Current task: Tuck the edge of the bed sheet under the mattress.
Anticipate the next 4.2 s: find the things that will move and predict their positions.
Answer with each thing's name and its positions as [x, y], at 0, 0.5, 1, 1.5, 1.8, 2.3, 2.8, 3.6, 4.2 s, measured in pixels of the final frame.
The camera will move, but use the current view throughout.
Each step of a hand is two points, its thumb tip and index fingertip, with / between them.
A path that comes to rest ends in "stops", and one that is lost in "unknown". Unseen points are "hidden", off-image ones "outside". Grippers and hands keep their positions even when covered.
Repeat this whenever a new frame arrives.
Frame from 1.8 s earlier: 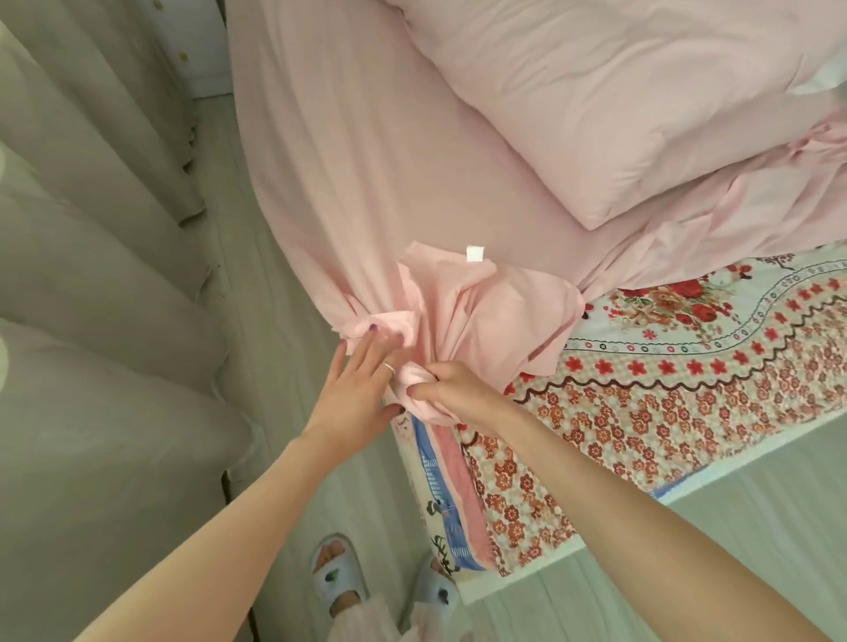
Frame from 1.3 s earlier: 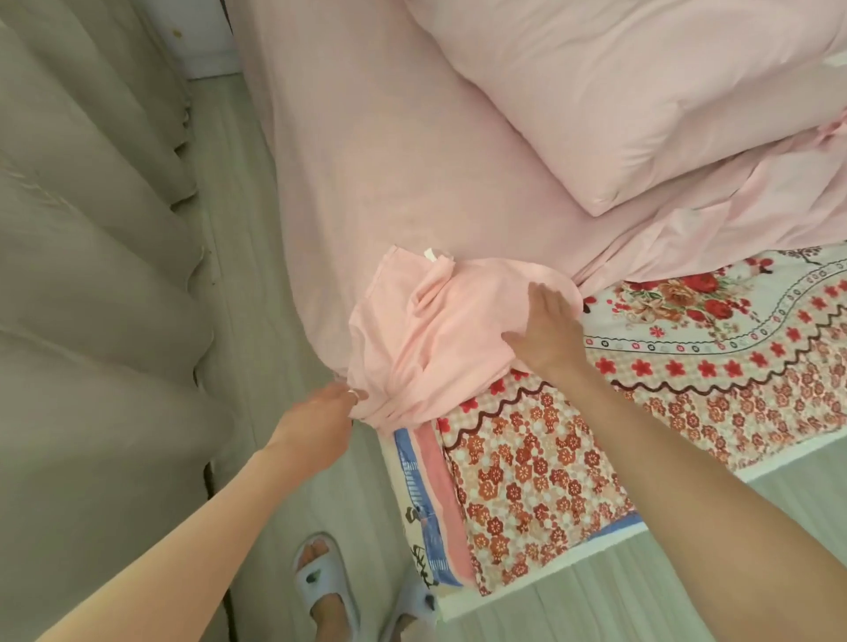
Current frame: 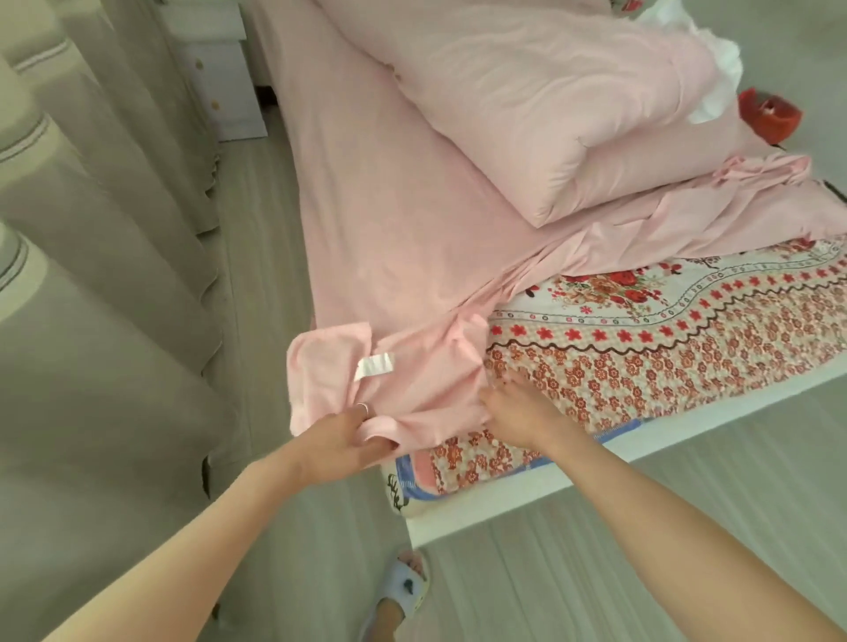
pink bed sheet: [417, 238] [453, 315] [472, 315] [492, 344] [498, 334] [474, 286] stops
left hand: [399, 447]/[377, 440] [439, 555]/[423, 512] [374, 555]/[398, 529] outside/[436, 625] [401, 641]/[422, 626] [314, 477]/[342, 473] [209, 235]/[233, 232] [172, 19]/[187, 15] outside
right hand: [481, 413]/[478, 404] [430, 541]/[475, 559] [536, 480]/[528, 466] [572, 596]/[553, 593] [550, 576]/[540, 576] [428, 414]/[414, 425] [303, 205]/[298, 218] [265, 9]/[264, 25] outside

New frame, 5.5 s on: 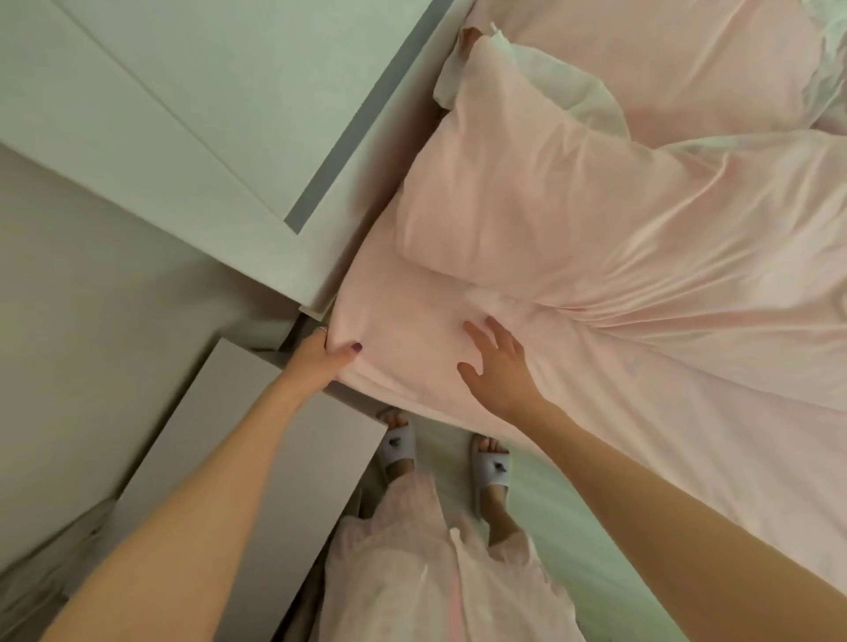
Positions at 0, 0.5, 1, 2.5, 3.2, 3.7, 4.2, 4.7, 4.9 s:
pink bed sheet: [582, 384] [565, 394] [588, 406] [846, 513] outside outside outside outside outside
left hand: [361, 346]/[346, 336] [331, 352]/[328, 341] [305, 363]/[296, 355] [741, 548]/[758, 543] outside outside outside outside outside
right hand: [461, 361]/[467, 320] [391, 391]/[394, 349] [486, 413]/[492, 360] outside outside outside outside outside outside

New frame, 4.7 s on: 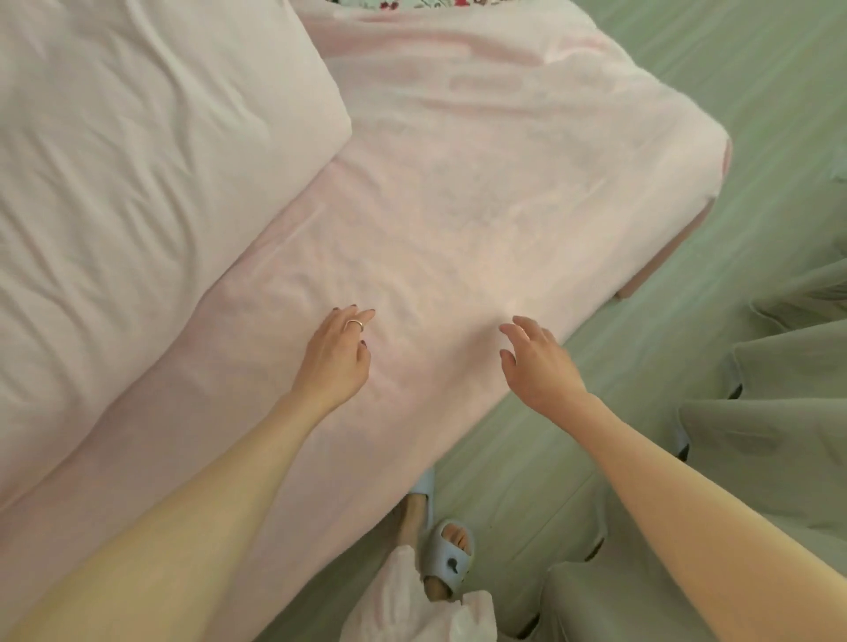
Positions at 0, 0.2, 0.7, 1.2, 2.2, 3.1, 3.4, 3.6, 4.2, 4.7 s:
pink bed sheet: [423, 252] [423, 252] [429, 196] [467, 148] [478, 98] [484, 89] [485, 64] [494, 21] outside [485, 8]
left hand: [356, 338]/[367, 306] [325, 290]/[329, 259] [400, 252]/[388, 242] [538, 202]/[507, 195] [582, 173]/[571, 157] [555, 111]/[538, 144] [552, 109]/[536, 143] [534, 101]/[529, 123] [550, 43]/[514, 38] [545, 56]/[518, 61]
right hand: [505, 348]/[501, 324] [461, 294]/[452, 261] [464, 255]/[464, 238] [617, 156]/[612, 145] [649, 101]/[660, 119] [496, 15]/[523, 2] outside/[491, 43] outside/[507, 14] outside outside

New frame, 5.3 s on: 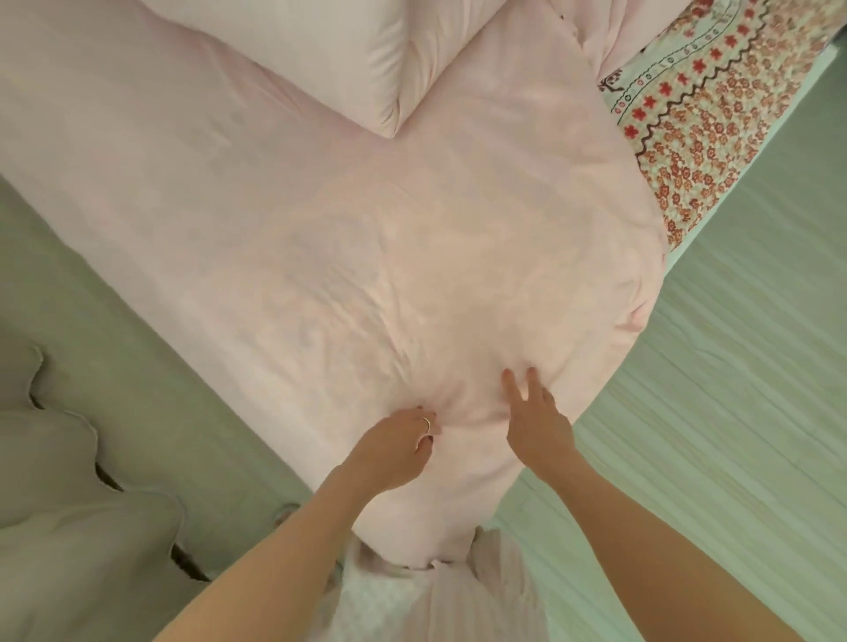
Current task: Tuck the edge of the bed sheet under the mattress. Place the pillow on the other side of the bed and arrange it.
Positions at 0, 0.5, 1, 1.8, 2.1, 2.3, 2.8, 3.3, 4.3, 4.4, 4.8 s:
pink bed sheet: [397, 245] [476, 263] stops
pink duvet with white ruffles: [351, 46] [351, 46] [351, 46] outside outside outside outside outside outside outside outside
left hand: [426, 428]/[439, 418] [149, 332]/[192, 328] [52, 39]/[103, 55] outside outside [93, 53]/[146, 35] outside/[20, 109] outside outside outside outside
right hand: [526, 415]/[506, 367] [315, 313]/[340, 287] outside outside/[296, 5] [168, 120]/[223, 135] [197, 69]/[270, 111] [83, 177]/[121, 200] [4, 137]/[49, 100] outside outside outside/[9, 35]

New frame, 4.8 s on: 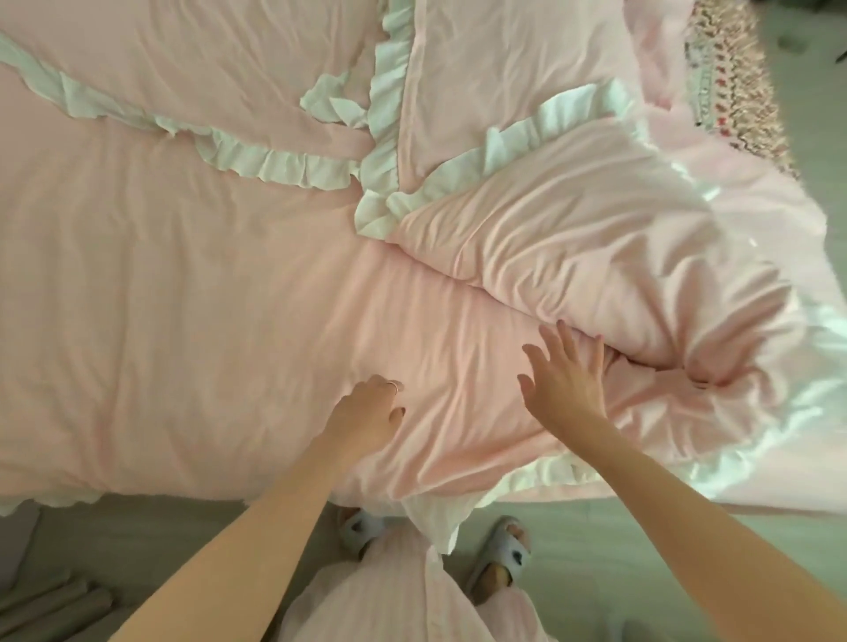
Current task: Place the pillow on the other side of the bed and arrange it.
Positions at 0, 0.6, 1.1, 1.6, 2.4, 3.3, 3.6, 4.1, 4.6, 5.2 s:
pink duvet with white ruffles: [371, 245] [500, 268] [514, 282] [459, 265] [565, 118] stops
left hand: [399, 403]/[400, 383] [734, 462]/[701, 403] [744, 536]/[728, 521] [689, 457]/[698, 400] outside/[833, 413] outside outside outside outside [753, 73]/[726, 75]
right hand: [523, 382]/[527, 353] [769, 414]/[765, 405] [821, 511]/[796, 510] [772, 511]/[751, 497] outside outside outside outside outside [762, 22]/[742, 32]

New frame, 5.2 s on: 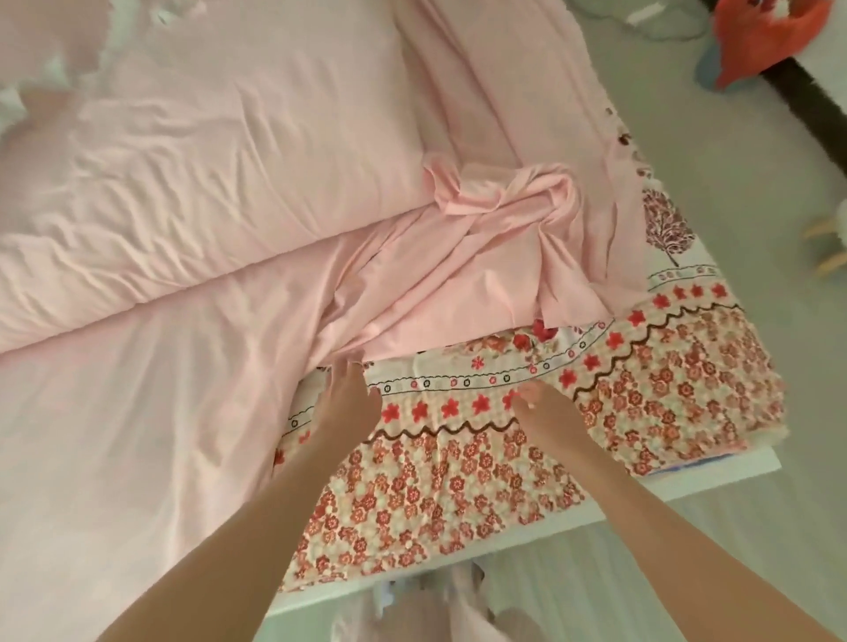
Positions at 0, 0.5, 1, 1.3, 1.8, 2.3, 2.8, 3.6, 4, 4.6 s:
pink bed sheet: [304, 311] [334, 309] [327, 334] [336, 328] [354, 335] [346, 340] [362, 352] [385, 323] [393, 323] [414, 335]
left hand: [372, 390]/[359, 351] [342, 336]/[338, 341] [422, 404]/[409, 377] [408, 411]/[403, 405] [477, 451]/[475, 421] [500, 518]/[498, 496] [540, 633]/[532, 596] [566, 306]/[500, 273] [579, 314]/[568, 326] [735, 403]/[714, 406]
right hand: [514, 393]/[515, 382] [486, 398]/[494, 362] [418, 336]/[432, 349] [469, 338]/[459, 334] [512, 332]/[524, 324] [563, 414]/[554, 391] [619, 520]/[614, 512] [609, 292]/[624, 266] [655, 296]/[644, 304] [712, 333]/[697, 335]

